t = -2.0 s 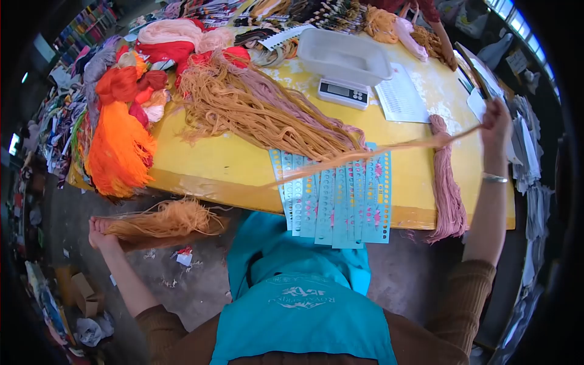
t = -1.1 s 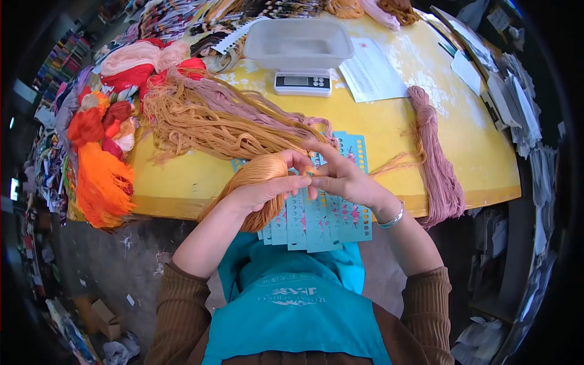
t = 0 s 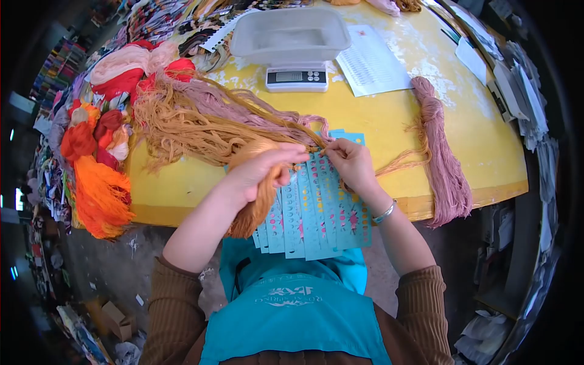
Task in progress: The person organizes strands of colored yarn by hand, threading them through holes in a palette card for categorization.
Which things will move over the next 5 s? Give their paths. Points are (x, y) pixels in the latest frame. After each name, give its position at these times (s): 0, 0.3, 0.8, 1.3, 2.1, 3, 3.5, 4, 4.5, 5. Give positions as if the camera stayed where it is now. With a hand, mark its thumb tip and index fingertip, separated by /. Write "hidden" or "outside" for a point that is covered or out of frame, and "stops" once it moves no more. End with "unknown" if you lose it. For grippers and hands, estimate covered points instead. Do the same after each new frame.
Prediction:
golden-orange yarn skein: (255, 178) (267, 173) (272, 170) (260, 173) (266, 175) (194, 212) (254, 181) (252, 178) (171, 183) (160, 189)
thin bunch of orange strands: (391, 166) (393, 165) (393, 165) (392, 166) (390, 169) (239, 166) (297, 165) (299, 164) (232, 132) hidden
turquoise palette card: (327, 203) (335, 201) stops
left hand: (295, 150)/(306, 150) (312, 160)/(313, 158) (314, 159)/(318, 161) (297, 161)/(296, 163) (312, 157)/(313, 174) (158, 155)/(157, 157) (286, 172)/(287, 161) (290, 164)/(286, 158) (163, 106)/(167, 106) (122, 125)/(145, 110)
right hand: (329, 151)/(329, 150) (329, 154)/(329, 153) (325, 159)/(326, 156) (321, 162)/(323, 156) (315, 158)/(325, 153) (314, 154)/(323, 152) (315, 164)/(316, 159) (323, 162)/(325, 156) (317, 169)/(322, 155) (310, 171)/(315, 154)

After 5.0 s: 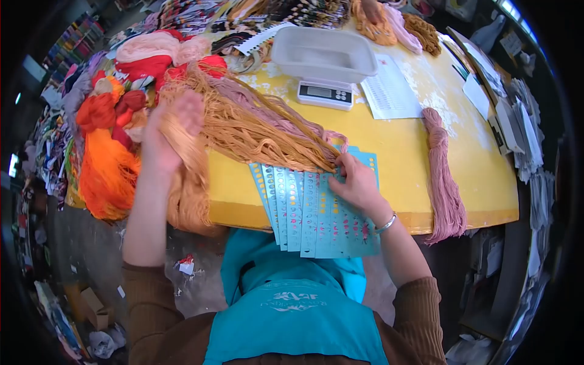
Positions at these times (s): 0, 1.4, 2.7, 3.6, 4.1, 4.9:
golden-orange yarn skein: (190, 173) (232, 208) (238, 214) (233, 209) (236, 208) (222, 213)
thin bunch of orange strands: hidden (272, 194) (279, 201) (280, 198) (280, 197) (257, 204)
left hand: (164, 101)/(190, 92) (269, 199)/(274, 184) (251, 197)/(287, 188) (257, 207)/(269, 194) (266, 207)/(269, 189) (235, 208)/(245, 207)
right hand: (333, 178)/(339, 163) (281, 201)/(281, 203) (264, 207)/(263, 204) (276, 208)/(279, 208) (275, 209)/(277, 209) (269, 211)/(276, 215)

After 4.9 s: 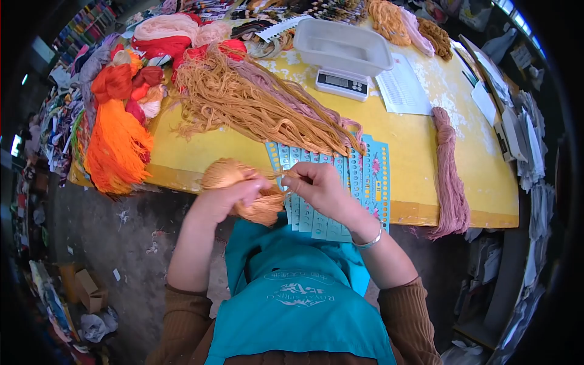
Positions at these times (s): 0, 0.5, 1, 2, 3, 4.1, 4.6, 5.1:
golden-orange yarn skein: (239, 184) (183, 203) (142, 207) (327, 158) (320, 162) (320, 166) (275, 177) (279, 169)
thin bunch of orange strands: (276, 177) (332, 142) (473, 176) (433, 170) (427, 170) (426, 169) (320, 140) (331, 161)
turquoise palette card: (378, 191) (378, 191) (378, 191) (378, 191) (366, 200) (368, 201) stops
left hand: (254, 179)/(263, 179) (95, 199)/(98, 212) (121, 163)/(133, 144) (370, 156)/(365, 161) (360, 162)/(360, 163) (363, 168)/(361, 172) (260, 111)/(255, 125) (317, 164)/(313, 155)
right hand: (288, 184)/(295, 189) (444, 85)/(446, 98) (511, 124)/(508, 115) (377, 166)/(375, 161) (366, 161)/(367, 161) (363, 156)/(363, 156) (358, 153)/(364, 157) (359, 169)/(361, 163)

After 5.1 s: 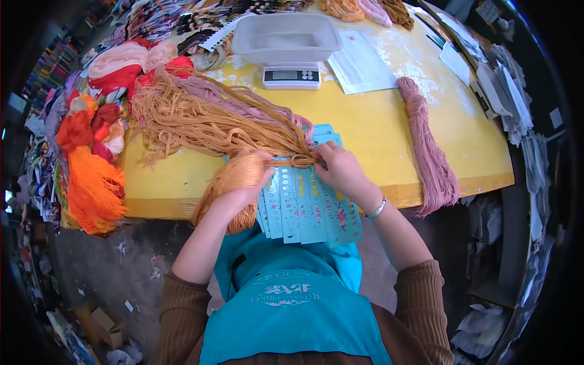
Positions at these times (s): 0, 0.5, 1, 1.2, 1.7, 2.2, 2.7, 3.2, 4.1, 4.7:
golden-orange yarn skein: (235, 182) (252, 177) (201, 180) (191, 180) (149, 182) (102, 214) (151, 254) (104, 272) (154, 246) (157, 244)
thin bunch of orange strands: (287, 162) (303, 159) (266, 164) (254, 151) hidden hidden hidden hidden hidden hidden
turquoise palette card: (339, 192) (342, 192) (341, 190) (344, 191) (346, 178) stops
left hand: (273, 169)/(267, 160) (285, 163)/(281, 163) (228, 158)/(227, 158) (204, 139)/(206, 140) (107, 109)/(111, 102) (115, 190)/(81, 147) (138, 232)/(141, 229) (79, 253)/(81, 208) (178, 248)/(175, 229) (133, 263)/(129, 257)
right hand: (320, 164)/(320, 157) (329, 151)/(330, 150) (314, 166)/(318, 152) (324, 161)/(326, 147) (328, 145)/(330, 135) (139, 250)/(115, 218) (145, 257)/(134, 250) (172, 234)/(168, 224) (156, 263)/(137, 222) (167, 219)/(182, 229)

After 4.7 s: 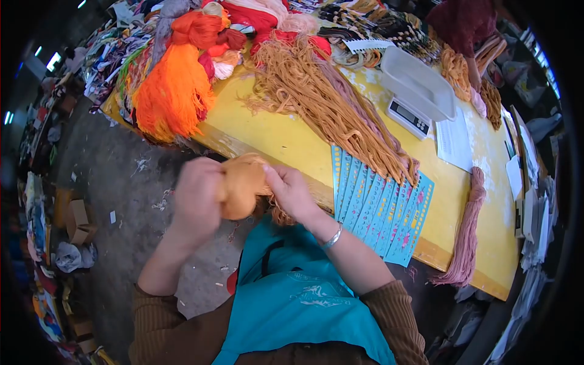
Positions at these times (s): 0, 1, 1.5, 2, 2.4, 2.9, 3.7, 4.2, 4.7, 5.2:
golden-orange yarn skein: (243, 184) (249, 199) (494, 254) (525, 246) (470, 211) (483, 212) (483, 233) stops
gray-purple yarn skein: (168, 24) (168, 24) (168, 24) (168, 24) (168, 24) (168, 24) (122, 53) (87, 121) (239, 183) (250, 192)
left hand: (220, 188)/(221, 179) (249, 194)/(247, 175) (401, 222)/(420, 201) (406, 319)/(434, 316) (504, 331)/(490, 328) (302, 28)/outside (109, 56)/(108, 54) (61, 139)/(68, 121) (211, 179)/(215, 168) (239, 192)/(248, 168)
right hand: (267, 168)/(269, 185) (251, 236)/(253, 190) (499, 273)/(481, 267) (519, 247)/(523, 240) (470, 211)/(483, 201) (484, 220)/(495, 213) (478, 268)/(488, 270) (439, 176)/(444, 161) (249, 194)/(238, 165) (271, 210)/(267, 188)

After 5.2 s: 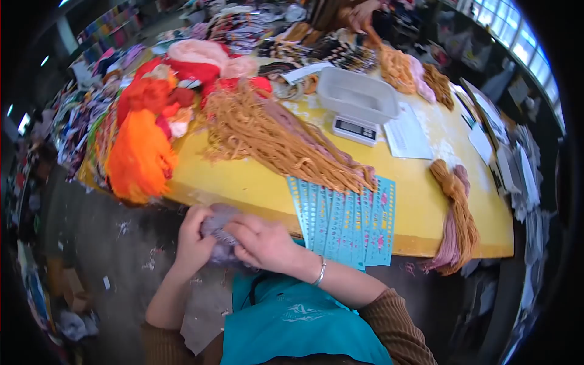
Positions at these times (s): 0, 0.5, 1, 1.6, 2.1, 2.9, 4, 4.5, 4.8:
gray-purple yarn skein: (222, 235) (204, 229) (246, 241) (178, 227) (198, 231) (207, 231) (228, 263) (188, 249) (180, 258)
white printed paper sheet: (407, 133) (407, 133) (407, 133) (409, 131) (410, 137) (412, 148) stops
left hand: (211, 236)/(213, 215) (177, 230)/(183, 212) (204, 250)/(205, 232) (146, 220)/(148, 214) (171, 227)/(172, 220) (188, 225)/(189, 218) (216, 275)/(218, 258) (184, 254)/(179, 241) (192, 279)/(187, 266)
right hand: (239, 246)/(230, 228) (230, 261)/(229, 251) (285, 226)/(275, 207) (399, 153)/(400, 149) (397, 152)/(396, 148) (391, 156)/(390, 155) (247, 268)/(235, 251) (205, 258)/(202, 247) (191, 253)/(185, 241)

